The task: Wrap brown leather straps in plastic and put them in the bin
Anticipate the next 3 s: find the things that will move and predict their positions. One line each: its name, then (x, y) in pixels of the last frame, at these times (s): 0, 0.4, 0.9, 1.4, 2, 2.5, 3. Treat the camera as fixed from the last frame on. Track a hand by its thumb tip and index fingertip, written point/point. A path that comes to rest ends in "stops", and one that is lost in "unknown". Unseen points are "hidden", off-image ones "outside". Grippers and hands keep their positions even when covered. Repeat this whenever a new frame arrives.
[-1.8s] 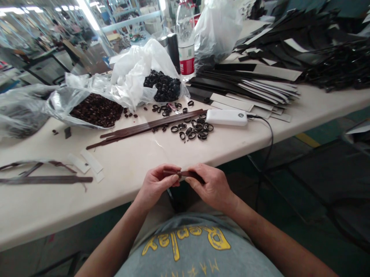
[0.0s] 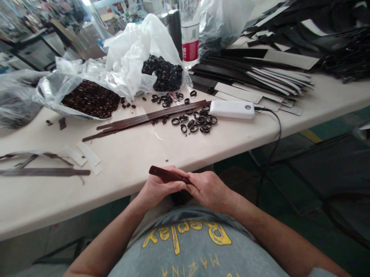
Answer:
brown leather strap: (176, 178) (179, 178) (177, 179) (183, 162) (118, 178) (123, 182) (186, 186)
small brown leather loop: hidden hidden (153, 175) (182, 161) (66, 136) (104, 121) (219, 138)
left hand: (185, 183)/(185, 176) (177, 178)/(177, 171) (173, 180)/(174, 173) (192, 199)/(192, 176) (105, 163)/(110, 151) (122, 181)/(139, 161) (188, 201)/(203, 192)
right hand: (182, 184)/(183, 185) (184, 184)/(190, 186) (181, 186)/(186, 185) (174, 169)/(180, 172) (184, 142)/(184, 139) (163, 184)/(142, 177) unknown

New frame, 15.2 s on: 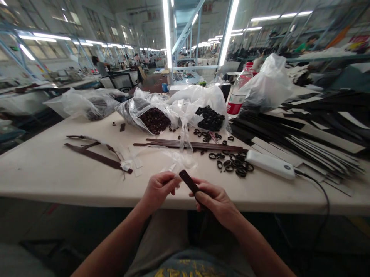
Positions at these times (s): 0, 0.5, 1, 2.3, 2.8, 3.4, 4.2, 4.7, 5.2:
brown leather strap: (201, 202) (197, 192) (194, 184) (207, 212) (197, 213) (191, 214) (174, 217) (176, 217) (173, 212)
clear plastic sleeve: (175, 168) (173, 172) (171, 176) (181, 218) (173, 186) (161, 189) (153, 196) (156, 198) (165, 204)

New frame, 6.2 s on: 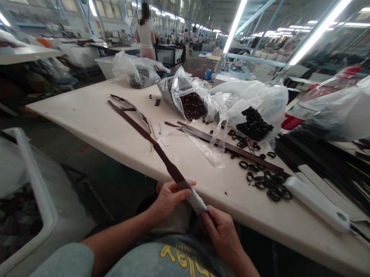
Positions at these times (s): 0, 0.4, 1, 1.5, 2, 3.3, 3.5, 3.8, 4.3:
brown leather strap: (197, 202) (202, 212) (208, 224) (215, 227) (200, 211) (213, 230) (226, 232) (245, 230) (251, 226)
clear plastic sleeve: (195, 200) (201, 210) (211, 226) (219, 232) hidden hidden hidden hidden hidden
left hand: (192, 191)/(193, 184) (173, 169)/(173, 166) (185, 185)/(182, 190) (191, 191)/(185, 199) (197, 204)/(186, 216) (218, 234)/(201, 232) (229, 232)/(216, 235) (241, 175)/(237, 177) (236, 158)/(239, 160)
right hand: (201, 211)/(203, 226) (218, 220)/(211, 235) (207, 230)/(206, 234) (222, 231)/(215, 231) (198, 214)/(197, 212) (213, 234)/(214, 247) (229, 234)/(226, 247) (247, 234)/(244, 247) (251, 228)/(248, 240)

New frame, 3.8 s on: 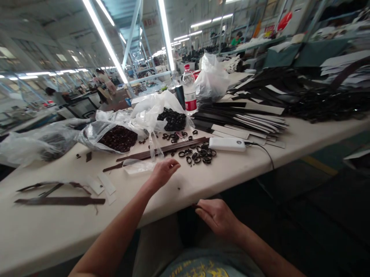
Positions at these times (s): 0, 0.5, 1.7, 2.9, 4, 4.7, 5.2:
brown leather strap: (197, 206) (198, 199) (179, 201) (176, 206) (220, 192) (194, 232) (165, 230)
clear plastic sleeve: hidden hidden hidden hidden (208, 199) (187, 232) (175, 236)
small brown leather loop: hidden hidden (171, 198) (168, 203) (174, 215) (170, 229) (160, 227)
left hand: (178, 166)/(178, 169) (173, 154)/(175, 154) (169, 197)/(170, 194) (167, 203)/(168, 196) (172, 224)/(178, 211) (167, 232)/(175, 233) (121, 205)/(128, 198)
right hand: (196, 209)/(205, 219) (197, 201)/(204, 211) (174, 205)/(176, 206) (177, 214)/(182, 212) (242, 152)/(238, 162) (188, 239)/(193, 234) (177, 237)/(184, 254)

